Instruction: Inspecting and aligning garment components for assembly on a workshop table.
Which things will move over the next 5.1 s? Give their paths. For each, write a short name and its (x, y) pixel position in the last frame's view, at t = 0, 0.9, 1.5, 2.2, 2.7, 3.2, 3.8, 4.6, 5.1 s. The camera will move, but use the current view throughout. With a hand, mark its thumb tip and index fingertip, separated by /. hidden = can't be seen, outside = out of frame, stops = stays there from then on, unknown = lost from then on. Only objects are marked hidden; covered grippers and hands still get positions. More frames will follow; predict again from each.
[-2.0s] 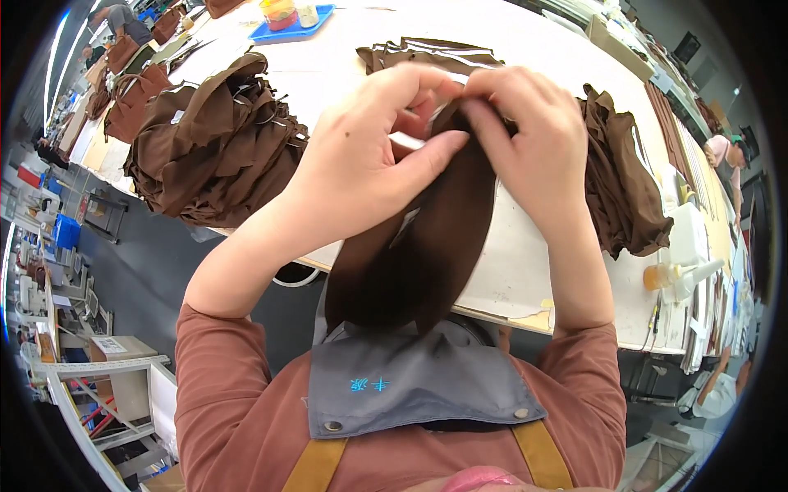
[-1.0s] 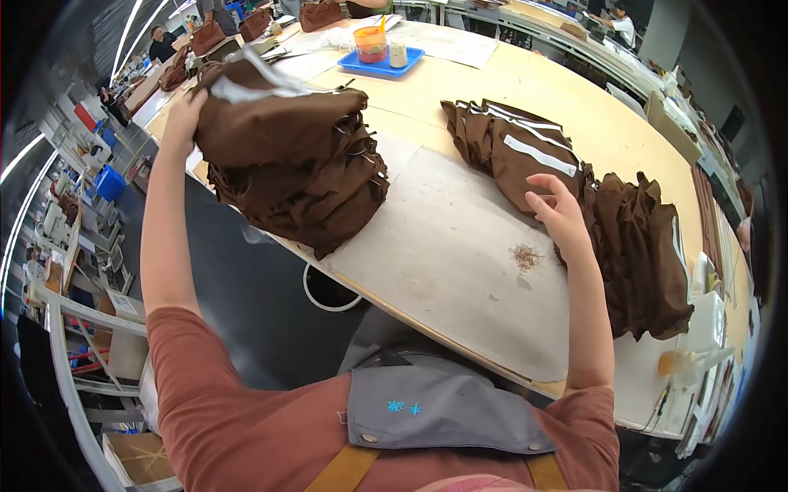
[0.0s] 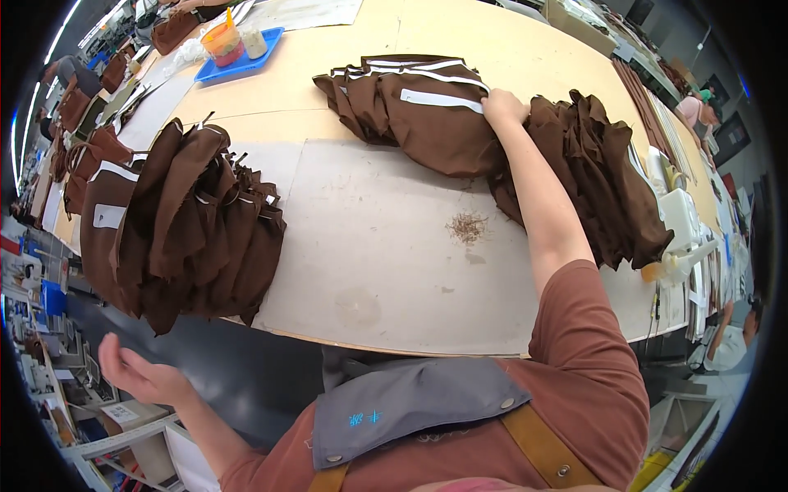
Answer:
brown fabric lining with white tape: (441, 123) (372, 348) (351, 346) (333, 474) (351, 469) (359, 457) (357, 437) (369, 366) outside
left hand: (121, 350)/(110, 332) (350, 353)/(341, 329) (356, 356)/(349, 352) (296, 376)/(315, 352) (303, 347)/(311, 333) (320, 353)/(324, 348) (340, 360)/(341, 360) (317, 238)/(323, 247) (386, 309)/(413, 276)
right hand: (478, 101)/(491, 102) (398, 355)/(401, 360) (371, 387)/(373, 388) (341, 362)/(334, 331) (354, 354)/(360, 323) (360, 329)/(366, 326) (369, 354)/(368, 352) (356, 431)/(362, 426) (425, 384)/(409, 394)

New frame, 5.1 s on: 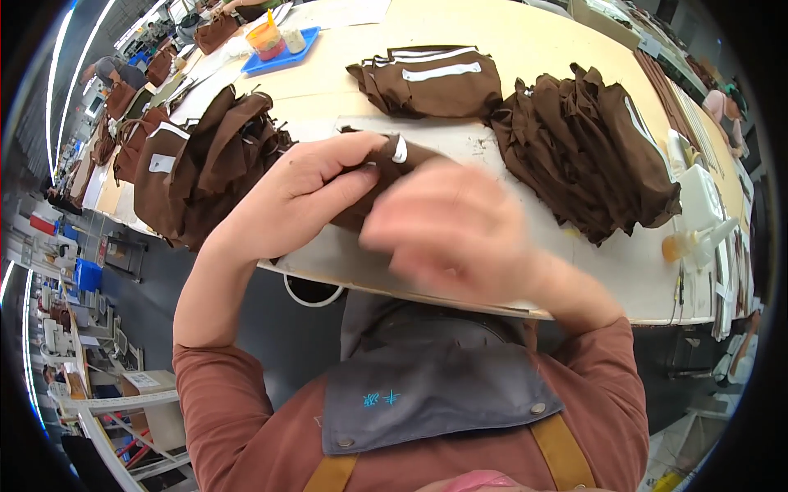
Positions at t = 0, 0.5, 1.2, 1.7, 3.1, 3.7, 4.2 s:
brown fabric lining with white tape: (376, 178) (386, 246) (393, 257) (394, 260) (411, 269) stops
left hand: (369, 173)/(393, 155) (350, 203)/(349, 191) (350, 222)/(353, 224) (341, 219)/(362, 234) (382, 253)/(382, 253) (379, 252)/(383, 254) (392, 259)/(392, 251)
right hand: (403, 254)/(376, 227) (383, 209)/(380, 171) (384, 219)/(386, 215) (394, 216)/(389, 223) (422, 233)/(411, 240) (404, 250)/(407, 243) (423, 252)/(417, 247)

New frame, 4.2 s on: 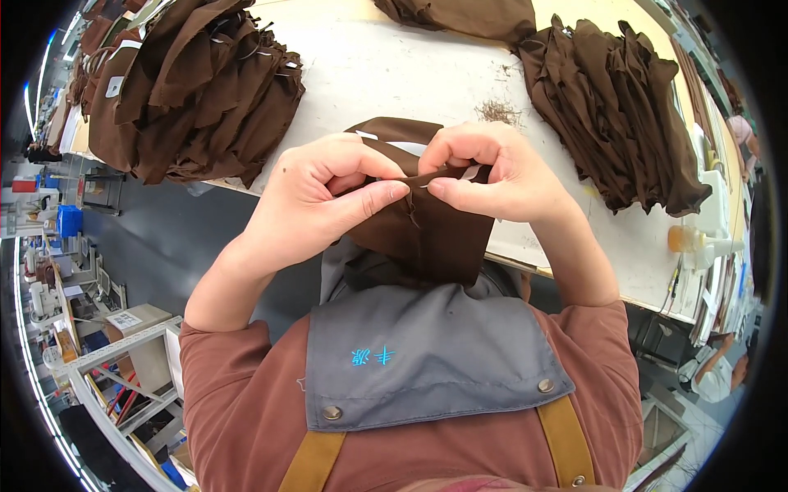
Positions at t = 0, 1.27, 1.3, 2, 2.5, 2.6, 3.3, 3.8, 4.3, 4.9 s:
brown fabric lining with white tape: (416, 215) (433, 7) (412, 6) (162, 93) (166, 89) (162, 85) (161, 90) (161, 90) (194, 98) (121, 56)
brown fabric lining with white tape: (468, 12) (468, 12) (468, 12) (468, 12) (465, 6) (464, 8) outside (456, 69) (454, 87) (457, 90)
left hand: (397, 198)/(398, 187) (428, 135)/outside (402, 109)/outside (93, 90)/(84, 91) (197, 108)/(191, 80) (174, 111)/(169, 87) (310, 217)/(327, 206) (285, 145)/(296, 117) (142, 77)/(125, 73) unknown
right hand: (439, 193)/(431, 185) outside outside (499, 50)/(502, 39) (522, 1)/(533, 7) (521, 6)/(531, 16) outside (496, 58)/(493, 43) (495, 105)/(493, 91) (490, 107)/(489, 98)

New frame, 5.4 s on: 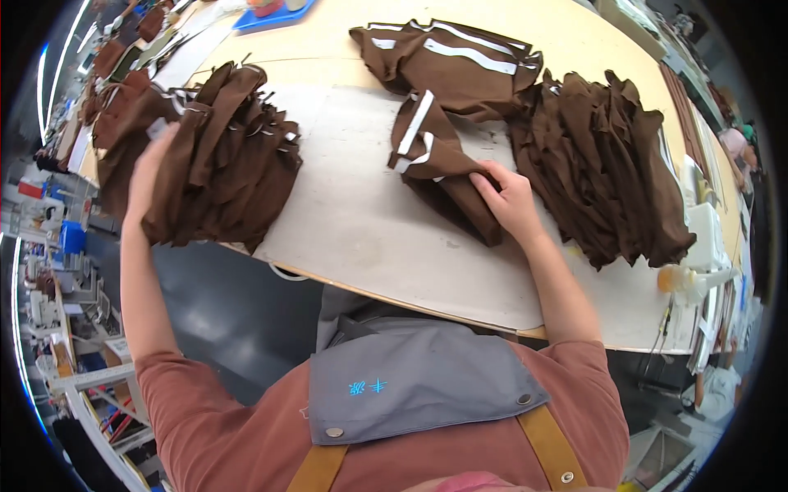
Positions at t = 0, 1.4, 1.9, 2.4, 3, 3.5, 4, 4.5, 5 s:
brown fabric lining with white tape: (443, 166) (376, 256) (372, 252) (385, 245) (401, 302) (406, 328) (405, 316) (406, 309) (411, 282)
left hand: (162, 132)/(167, 121) (328, 263)/(327, 252) (319, 265)/(320, 250) (339, 251)/(348, 235) (355, 273)/(361, 262) (385, 305)/(381, 303) (389, 309)/(384, 306) (384, 292)/(391, 298) (385, 236)/(386, 216)
right hand: (475, 178)/(475, 165) (351, 217)/(332, 209) (350, 199)/(343, 193) (460, 217)/(450, 208) (414, 290)/(430, 258) (421, 311)/(423, 298) (420, 304)/(423, 298) (426, 295)/(420, 298) (406, 310)/(418, 313)

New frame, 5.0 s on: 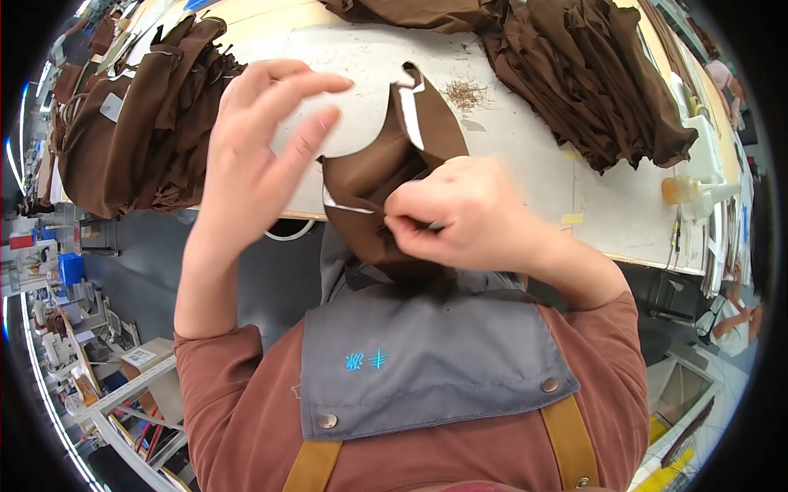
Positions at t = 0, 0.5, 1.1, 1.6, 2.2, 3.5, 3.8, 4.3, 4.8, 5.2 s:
brown fabric lining with white tape: (394, 178) (399, 169) outside (357, 175) (390, 177) (423, 191) (424, 193) (421, 196) (430, 196) (420, 186)
left hand: (352, 128)/(352, 111) (434, 91)/(418, 101) outside (334, 108)/(348, 83) (352, 120)/(363, 86) (376, 149)/(378, 144) (370, 143)/(367, 148) (370, 146)/(371, 155) (393, 167)/(398, 168) (393, 162)/(397, 172)
right hand: (397, 219)/(412, 220) (348, 284)/(357, 279) (587, 92)/(607, 28) (414, 70)/(376, 82) (425, 112)/(417, 92) (439, 133)/(428, 120) (430, 142)/(424, 138) (432, 137)/(426, 141) (432, 169)/(432, 160) (433, 161)/(431, 156)

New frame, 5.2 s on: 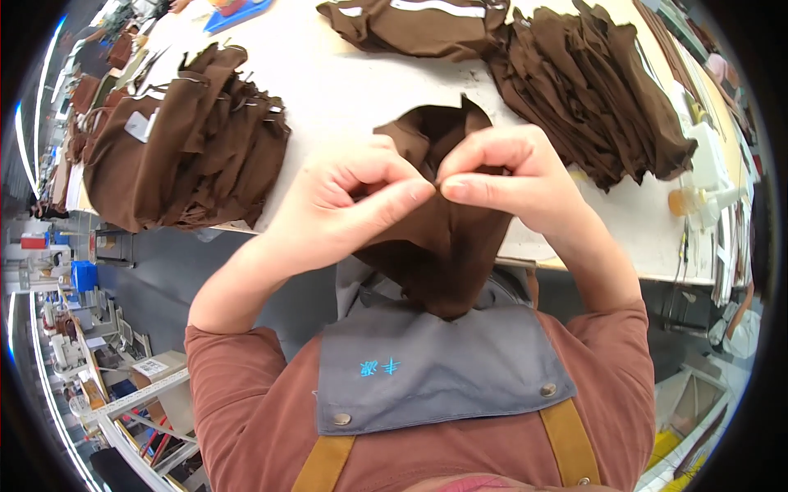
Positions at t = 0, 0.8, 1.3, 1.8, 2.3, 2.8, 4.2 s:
brown fabric lining with white tape: (437, 215) (442, 214) (415, 173) (425, 181) (433, 140) (139, 101) (134, 149)
left hand: (413, 194)/(417, 202) (440, 203)/(441, 197) (403, 160)/(345, 83) (393, 181)/(388, 173) (390, 146)/(379, 125) (42, 100)/(46, 96) (339, 207)/(340, 197)
right hand: (449, 193)/(446, 188) (462, 204)/(462, 195) (443, 102)/(431, 90) (443, 119)/(427, 110) (468, 95)/(455, 83) (504, 105)/(498, 93) (493, 13)/outside

